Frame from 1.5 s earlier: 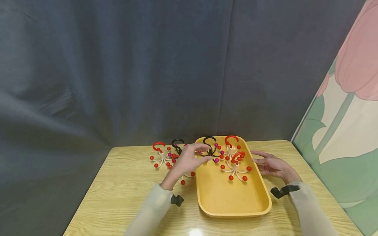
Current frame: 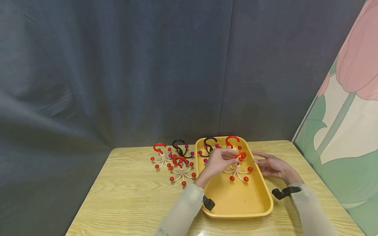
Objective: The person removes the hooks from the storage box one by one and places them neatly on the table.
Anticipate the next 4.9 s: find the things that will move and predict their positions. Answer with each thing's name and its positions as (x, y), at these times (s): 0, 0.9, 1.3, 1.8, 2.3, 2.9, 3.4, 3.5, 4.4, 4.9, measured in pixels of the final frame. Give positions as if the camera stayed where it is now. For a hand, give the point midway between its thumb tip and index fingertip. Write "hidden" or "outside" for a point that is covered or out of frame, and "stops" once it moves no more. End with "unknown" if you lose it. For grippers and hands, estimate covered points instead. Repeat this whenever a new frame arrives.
cream multi-prong hanger with red hook and red balls: (237, 168) (237, 167) (237, 168) (237, 167) (238, 165) (231, 160) (214, 155) (208, 154) (171, 158) (159, 165)
left hand: (243, 158) (243, 157) (243, 156) (243, 155) (242, 153) (234, 147) (217, 142) (210, 141) (168, 148) (157, 154)

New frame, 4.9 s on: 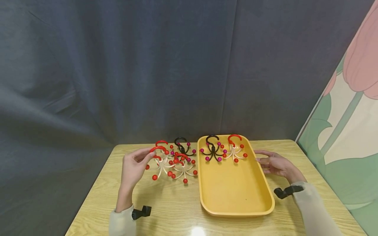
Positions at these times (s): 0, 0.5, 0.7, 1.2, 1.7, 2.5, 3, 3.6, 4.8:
left hand: (159, 152) (156, 156) (157, 157) (159, 159) (158, 158) (160, 158) (161, 158) (165, 150) (194, 139)

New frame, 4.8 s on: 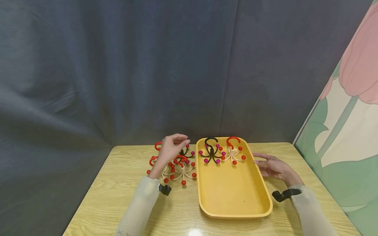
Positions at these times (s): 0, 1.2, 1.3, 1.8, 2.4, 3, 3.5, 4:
left hand: (193, 140) (214, 137) (214, 136) (214, 139) (214, 141) (215, 142) (215, 140) (215, 136)

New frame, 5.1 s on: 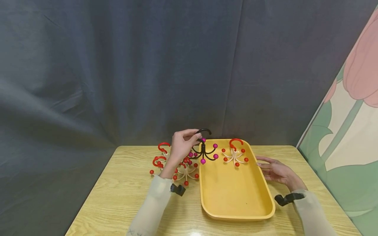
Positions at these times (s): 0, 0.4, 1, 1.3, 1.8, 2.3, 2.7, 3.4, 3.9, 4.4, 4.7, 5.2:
black multi-prong hanger with magenta balls: (203, 146) (197, 151) (191, 160) (188, 167) (183, 176) (183, 183) (184, 187) stops
left hand: (206, 134) (199, 138) (192, 147) (189, 154) (185, 164) (185, 170) (185, 176) (185, 179) (183, 179) (183, 180) (184, 180) (190, 164)

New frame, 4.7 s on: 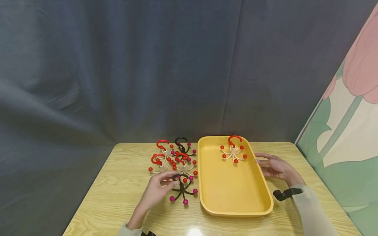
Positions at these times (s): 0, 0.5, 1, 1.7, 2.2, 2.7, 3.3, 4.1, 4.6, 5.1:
left hand: (183, 178) (189, 162) (210, 148) (226, 139) (233, 137) (234, 137) (236, 139) (236, 140) (239, 140) (236, 135)

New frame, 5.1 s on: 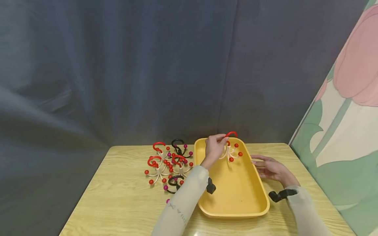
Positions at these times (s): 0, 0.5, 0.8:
cream multi-prong hanger with red hook and red balls: (229, 147) (222, 144) (219, 142)
left hand: (232, 137) (226, 132) (220, 130)

